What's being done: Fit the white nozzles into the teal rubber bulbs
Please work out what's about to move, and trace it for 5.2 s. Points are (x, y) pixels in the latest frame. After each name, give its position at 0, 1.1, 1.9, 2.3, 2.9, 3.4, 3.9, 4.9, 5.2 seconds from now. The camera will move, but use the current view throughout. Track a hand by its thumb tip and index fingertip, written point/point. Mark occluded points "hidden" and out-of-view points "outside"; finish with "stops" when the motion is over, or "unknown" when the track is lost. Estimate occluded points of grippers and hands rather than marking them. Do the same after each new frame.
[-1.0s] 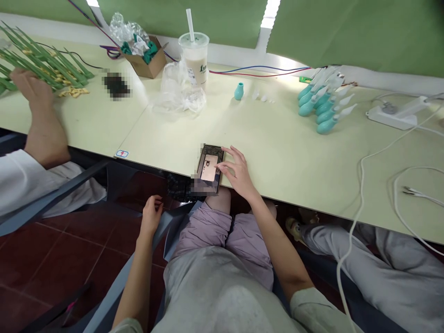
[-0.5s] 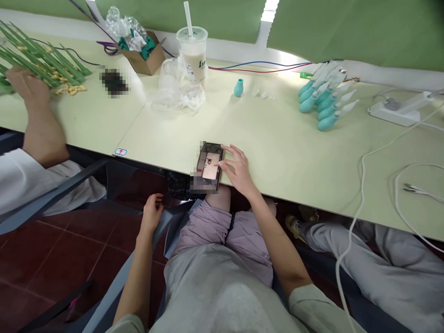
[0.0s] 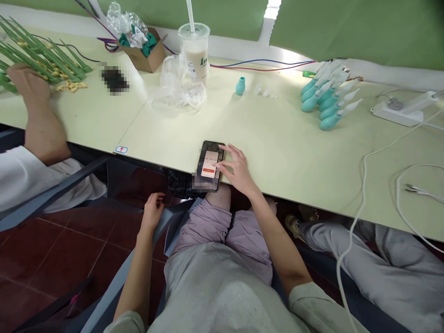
black smartphone: (210, 166) (209, 165) (195, 125) stops
teal rubber bulb: (240, 86) (240, 86) (240, 86) (237, 81) (260, 97) (243, 78) (244, 83) stops
teal rubber bulb: (309, 105) (309, 105) (309, 105) (309, 105) (309, 105) (309, 105) (293, 109) (260, 117) (256, 119)
white nozzle: (323, 90) (323, 90) hidden hidden hidden hidden hidden (272, 113) (268, 110)
left hand: (161, 203)/(165, 196) (219, 190)/(194, 163) (244, 104)/(239, 83) (242, 86)/(237, 78) (264, 100)/(261, 92) (246, 83)/(243, 73) (247, 98)/(245, 82) (266, 118)/(264, 114) (264, 115)/(257, 118)
right hand: (217, 166)/(212, 167) (238, 159)/(227, 150) (284, 120)/(281, 109) (286, 115)/(278, 109) (274, 116)/(268, 105) (270, 119)/(262, 113) (310, 109)/(316, 92) (274, 109)/(275, 108) (277, 106)/(279, 108)

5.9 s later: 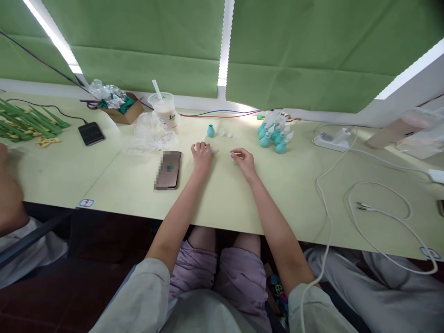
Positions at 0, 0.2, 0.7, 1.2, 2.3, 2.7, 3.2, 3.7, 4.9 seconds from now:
white nozzle: (214, 151) (230, 150) (229, 152) (229, 153) (230, 151) (223, 149) (222, 149) (221, 149) (209, 147)
small white nozzle tip: hidden (234, 150) (232, 153) (232, 151) (232, 149) (242, 146) (235, 136) (236, 138) (238, 138)
left hand: (212, 152)/(213, 147) (228, 153)/(229, 149) (228, 152)/(229, 153) (225, 153)/(229, 155) (228, 153)/(230, 153) (217, 152)/(224, 150) (221, 152)/(223, 150) (219, 150)/(223, 152) (204, 152)/(209, 144)
right hand: (230, 153)/(231, 153) (232, 151)/(235, 151) (232, 151)/(231, 151) (232, 151)/(231, 150) (232, 150)/(231, 148) (243, 146)/(242, 146) (237, 136)/(235, 137) (238, 138)/(235, 138) (241, 140)/(240, 138)

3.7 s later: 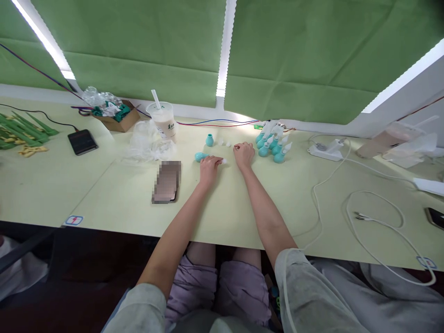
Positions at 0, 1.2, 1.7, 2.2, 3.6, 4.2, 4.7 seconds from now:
teal rubber bulb: (200, 157) (201, 155) (205, 158) (209, 155) (217, 169) (218, 173) (218, 173)
white nozzle: (224, 161) (212, 159) (212, 159) (212, 159) (227, 166) (227, 171) (227, 171)
small white nozzle tip: (234, 147) (237, 148) (231, 145) (225, 146) hidden hidden hidden
left hand: (219, 160)/(223, 161) (203, 162)/(209, 154) (204, 160)/(208, 158) (211, 158)/(212, 153) (223, 169)/(221, 164) (219, 174)/(222, 171) (220, 175)/(223, 170)
right hand: (237, 148)/(234, 147) (240, 149)/(239, 147) (234, 146)/(233, 144) (228, 146)/(229, 143) (224, 165)/(224, 158) (226, 169)/(225, 170) (229, 168)/(226, 170)

